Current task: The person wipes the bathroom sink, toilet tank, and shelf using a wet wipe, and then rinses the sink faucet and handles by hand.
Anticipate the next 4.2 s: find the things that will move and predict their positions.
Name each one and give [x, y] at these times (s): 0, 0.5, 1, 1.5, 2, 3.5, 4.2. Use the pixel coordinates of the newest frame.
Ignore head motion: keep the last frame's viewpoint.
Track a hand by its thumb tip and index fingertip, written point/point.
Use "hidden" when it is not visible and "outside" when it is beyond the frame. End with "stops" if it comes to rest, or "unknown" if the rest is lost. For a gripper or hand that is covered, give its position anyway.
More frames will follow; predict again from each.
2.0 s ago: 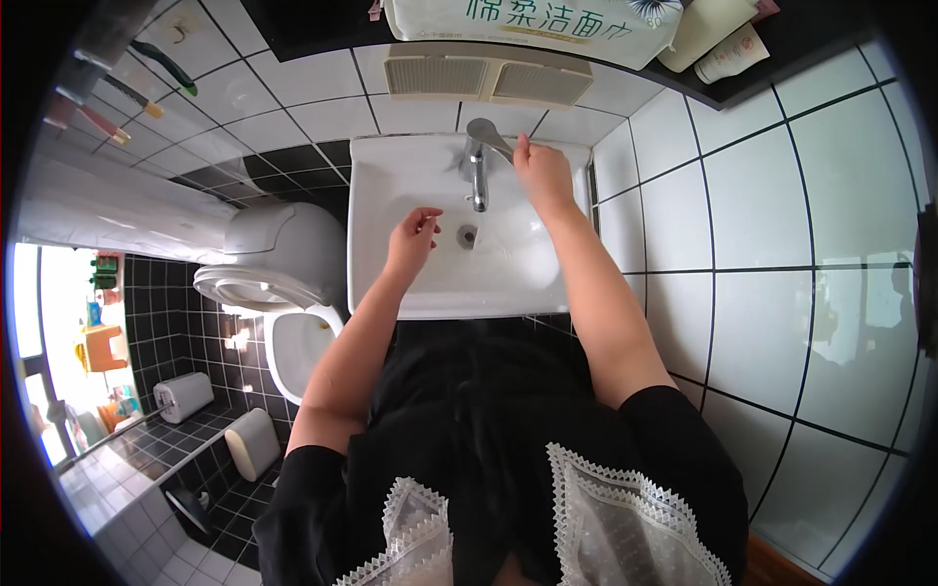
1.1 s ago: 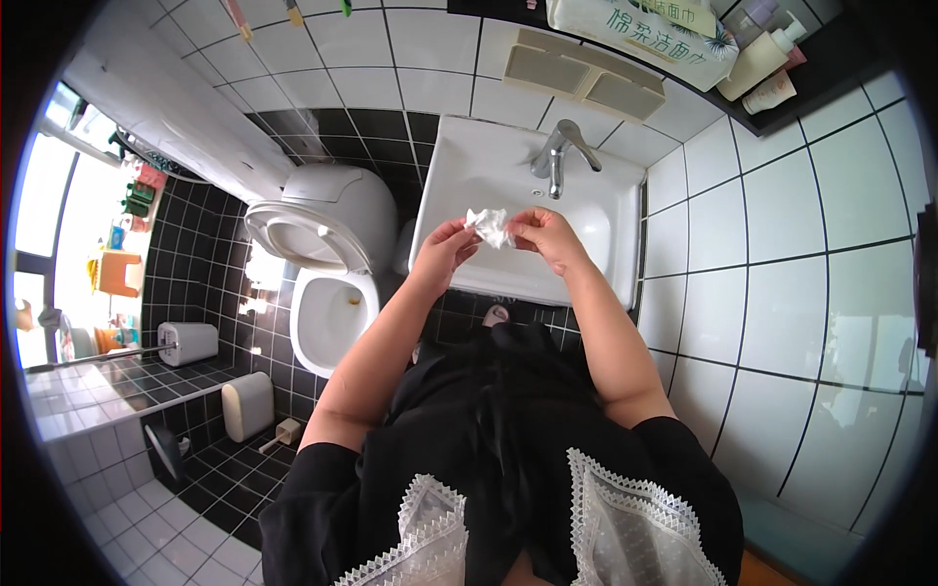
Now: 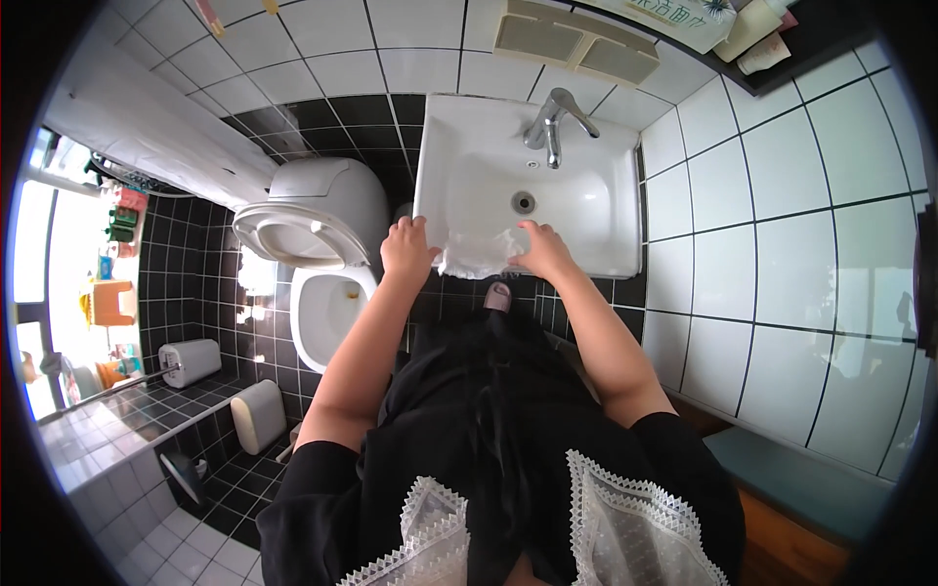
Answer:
white wet wipe: [478, 255] [486, 259] [575, 263] [453, 245] [586, 259] [456, 244] [415, 153]
left hand: [437, 242]/[427, 218] [471, 274]/[477, 249] [551, 281]/[559, 256] [420, 270]/[430, 246] [477, 277]/[482, 253] [447, 260]/[445, 248] [453, 244]/[442, 222]
right hand: [517, 258]/[527, 229] [493, 273]/[492, 250] [570, 275]/[569, 257] [443, 265]/[441, 247] [590, 262]/[595, 254] [464, 256]/[447, 242] [415, 175]/[415, 153]

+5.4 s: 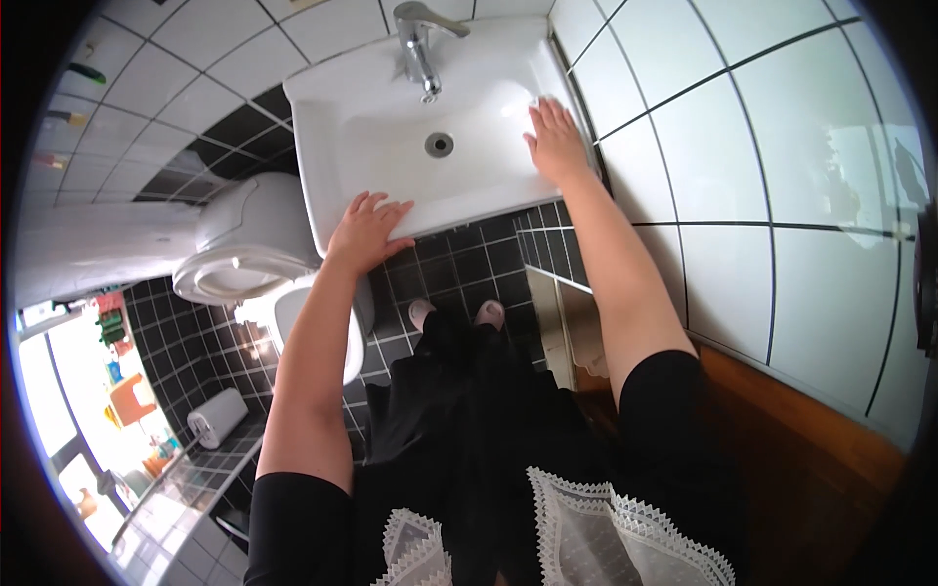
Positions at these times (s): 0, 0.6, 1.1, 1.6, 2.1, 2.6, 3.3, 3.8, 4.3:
white wet wipe: [538, 105] [530, 217] [447, 269] [448, 236] [405, 243] [440, 232] [498, 213] [510, 212] [485, 212]
left hand: [411, 242]/[408, 201] [403, 242]/[406, 201] [372, 261]/[385, 228] [390, 292]/[405, 275] [398, 251]/[404, 251] [432, 246]/[438, 239] [486, 240]/[487, 215] [495, 247]/[500, 216] [468, 249]/[466, 230]
right hand: [528, 134]/[535, 109] [541, 212]/[552, 191] [449, 270]/[454, 253] [454, 233]/[462, 227] [402, 242]/[408, 242] [435, 230]/[440, 229] [497, 215]/[500, 212] [514, 211]/[519, 209] [487, 211]/[494, 210]

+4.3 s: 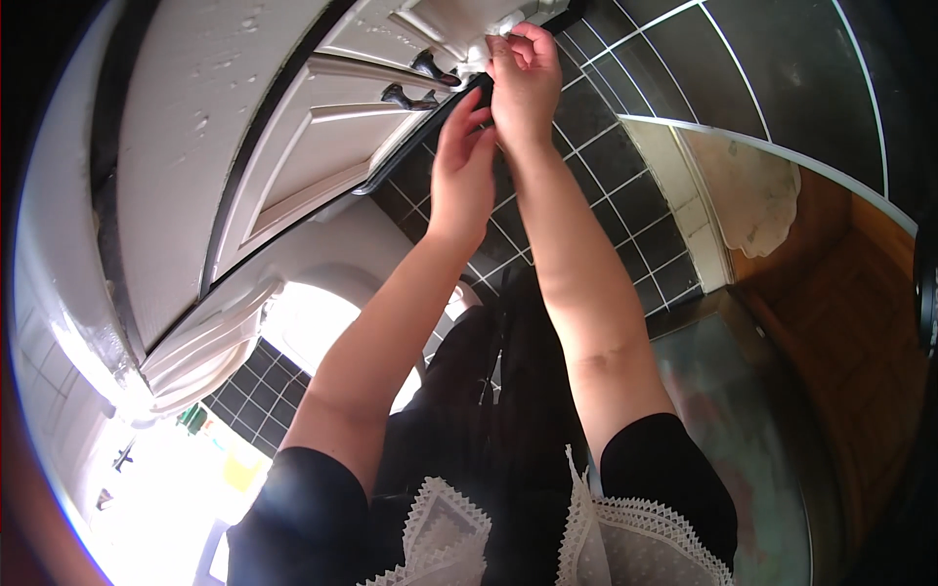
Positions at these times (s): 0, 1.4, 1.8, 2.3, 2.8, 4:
white wet wipe: [491, 42] [418, 132] [386, 163] [465, 115] [480, 61] [341, 466]
left hand: [491, 132]/[471, 95] [389, 211]/[379, 179] [381, 219]/[371, 194] [425, 176]/[415, 147] [448, 126]/[440, 94] [330, 472]/[326, 440]
right hand: [492, 38]/[507, 29] [415, 127]/[419, 122] [398, 150]/[401, 145] [478, 106]/[477, 97] [476, 60]/[481, 54] [328, 465]/[325, 444]

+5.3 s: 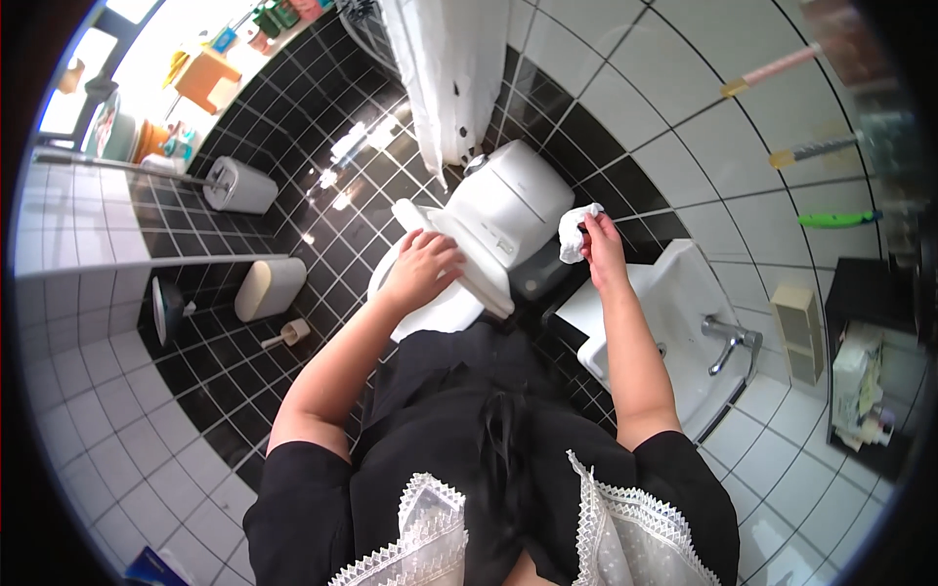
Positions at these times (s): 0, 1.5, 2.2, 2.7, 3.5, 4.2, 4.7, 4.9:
white wet wipe: [575, 231] [527, 198] [538, 200] [534, 182] [527, 184] [534, 183] [536, 172] [551, 189]
white toilet lid and seat: [444, 268] [423, 287] stops
left hand: [458, 275]/[459, 263] [515, 213]/[501, 208] [495, 203]/[497, 205] [500, 212]/[500, 203] [485, 210]/[480, 202] [499, 183]/[496, 174] [499, 184]/[502, 169] [506, 189]/[517, 172]
right hand: [587, 214]/[580, 215] [541, 197]/[547, 186] [565, 174]/[566, 170] [557, 166]/[559, 159] [489, 181]/[520, 160] [519, 199]/[520, 175] [530, 168]/[533, 161] [535, 203]/[537, 182]

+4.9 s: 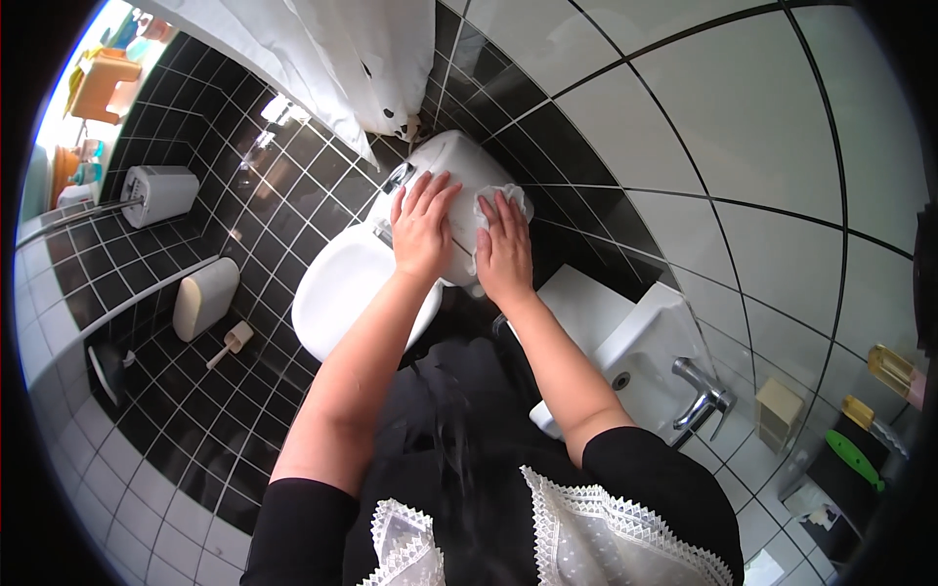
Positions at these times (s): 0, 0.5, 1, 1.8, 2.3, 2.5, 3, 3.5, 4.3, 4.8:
white wet wipe: [503, 205] [506, 199] [524, 186] [476, 218] [451, 214] [455, 217] [411, 178] [440, 216] [457, 293] [369, 279]
left hand: [440, 211]/[455, 187] [435, 212]/[454, 191] [435, 209]/[455, 188] [365, 258]/[371, 246] [383, 272]/[392, 262] [382, 283]/[391, 272] [367, 294]/[373, 285] [373, 303]/[380, 295] [335, 328]/[340, 319] [332, 348]/[316, 332]
right hand: [480, 224]/[484, 194] [491, 213]/[496, 192] [524, 187]/[511, 190] [455, 230]/[445, 205] [451, 256]/[429, 244] [461, 261]/[437, 248] [427, 215]/[403, 197] [459, 248]/[439, 236] [447, 291]/[453, 283] [389, 294]/[378, 271]

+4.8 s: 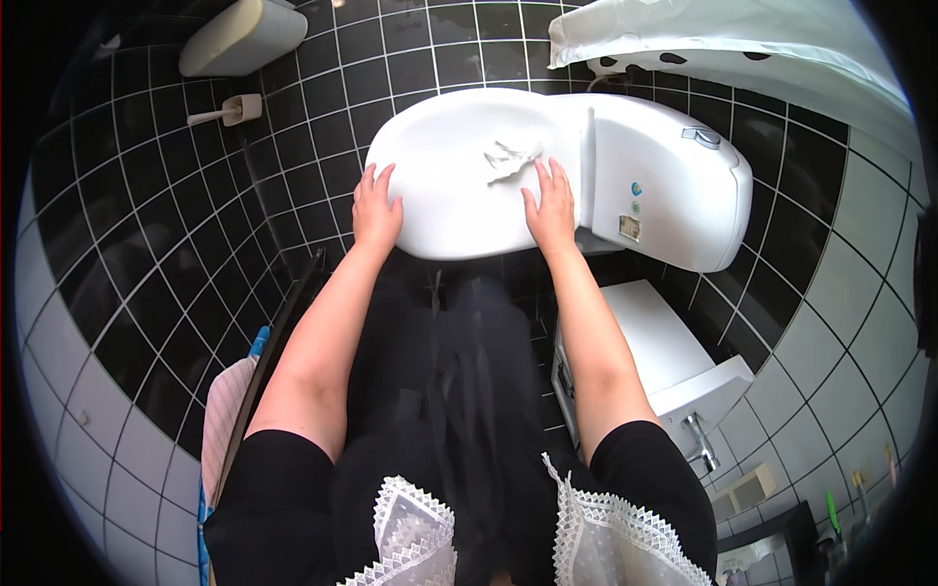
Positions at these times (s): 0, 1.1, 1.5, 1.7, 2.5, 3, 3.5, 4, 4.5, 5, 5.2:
white wet wipe: [511, 161] [431, 180] [386, 137] [479, 133] [502, 215] [488, 154] [557, 255] [652, 421] [647, 426] [631, 401] [632, 394]
left hand: [394, 200]/[388, 168] [371, 204]/[374, 183] [377, 212]/[379, 193] [380, 214]/[383, 195] [413, 211]/[405, 181] [408, 212]/[413, 186] [440, 237]/[445, 222] [661, 415]/[658, 403] [668, 415]/[664, 408] [653, 401]/[653, 392] [648, 394]/[649, 390]
right hand: [520, 193]/[533, 163] [432, 193]/[420, 169] [387, 174]/[375, 147] [469, 156]/[460, 130] [492, 231]/[486, 205] [461, 178]/[462, 149] [544, 257]/[540, 239] [663, 430]/[669, 404] [649, 442]/[653, 436] [681, 447]/[687, 440] [679, 444]/[684, 436]

